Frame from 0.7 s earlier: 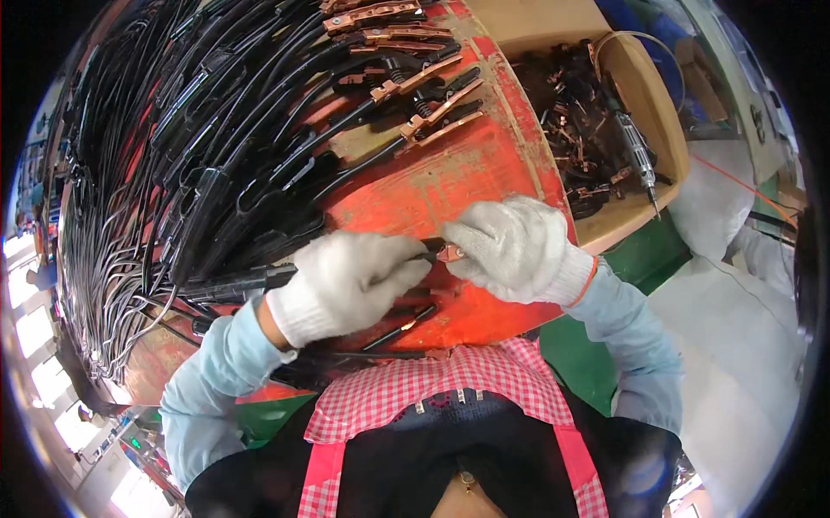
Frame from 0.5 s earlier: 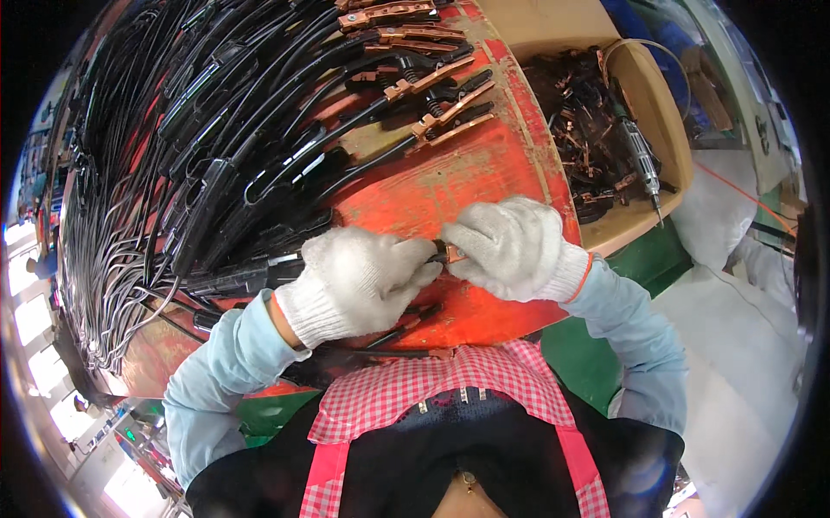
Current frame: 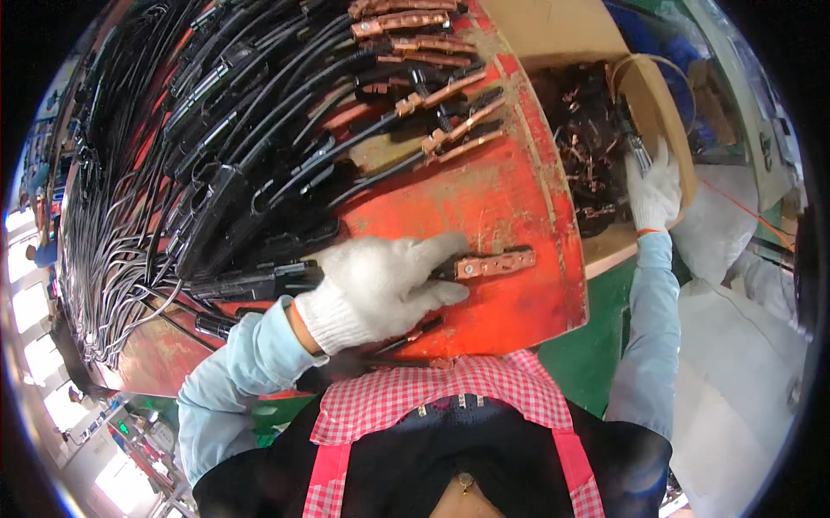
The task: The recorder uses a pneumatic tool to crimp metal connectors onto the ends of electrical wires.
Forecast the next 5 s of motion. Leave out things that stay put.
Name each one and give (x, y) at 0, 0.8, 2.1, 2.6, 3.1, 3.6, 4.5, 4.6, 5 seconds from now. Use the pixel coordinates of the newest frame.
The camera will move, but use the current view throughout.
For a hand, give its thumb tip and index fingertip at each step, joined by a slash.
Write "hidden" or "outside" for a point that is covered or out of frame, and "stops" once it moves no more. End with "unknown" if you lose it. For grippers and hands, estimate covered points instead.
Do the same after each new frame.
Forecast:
silver pneumatic screwdriver: (635, 145) (703, 190) (629, 260) (619, 262) (693, 233) (641, 172) (641, 191) stops
copper clamp with black lever: (493, 264) (485, 215) (481, 218) (480, 219) (477, 218) (461, 144) stops
black cable with handle sleeve: (259, 281) (259, 275) (260, 278) (263, 276) (260, 273) (279, 235) (253, 261) stops
left hand: (456, 298)/(453, 248) (455, 239)/(443, 217) (447, 241)/(448, 213) (445, 241)/(449, 216) (442, 233)/(443, 210) (387, 150)/(429, 90) (344, 342)/(345, 318) (351, 327)/(339, 287) (359, 298)/(358, 263)
right hand: (632, 159)/(658, 141) (691, 170)/(665, 143) (577, 259)/(607, 160) (590, 250)/(604, 162) (627, 187)/(622, 144) (633, 188)/(650, 176) (562, 211)/(573, 214) (562, 218)/(573, 218) (573, 201)/(581, 192)

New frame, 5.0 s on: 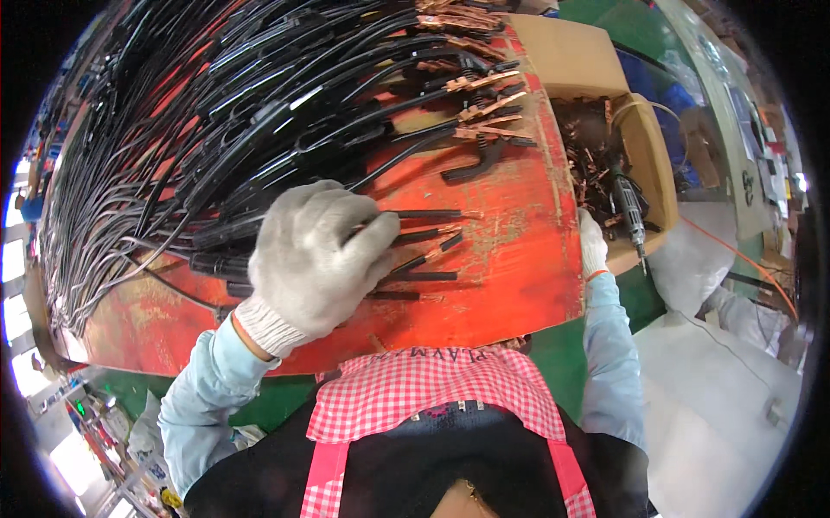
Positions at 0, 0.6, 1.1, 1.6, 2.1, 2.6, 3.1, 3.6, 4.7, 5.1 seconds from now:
copper clamp with black lever: hidden (638, 215) (623, 196) (598, 177) (624, 198) (505, 220) (498, 224) (487, 227) (477, 227) (473, 235)
black cable with handle sleeve: (231, 264) (293, 254) (315, 264) (355, 222) (284, 217) (288, 203) (282, 199) (284, 202) (280, 212) (279, 212)
left hand: (379, 264)/(391, 221) (427, 285)/(408, 267) (454, 296)/(448, 282) (527, 253)/(536, 220) (428, 221)/(427, 201) (461, 219)/(457, 215) (460, 226)/(454, 224) (463, 230)/(454, 233) (427, 237)/(436, 222) (425, 240)/(432, 228)
right hand: (567, 218)/(574, 211) (652, 219)/(648, 204) (645, 198)/(630, 168) (620, 180)/(599, 166) (633, 194)/(613, 181) (488, 238)/(504, 207) (493, 242)/(499, 206) (484, 243)/(479, 205) (476, 242)/(472, 203) (473, 246)/(466, 215)

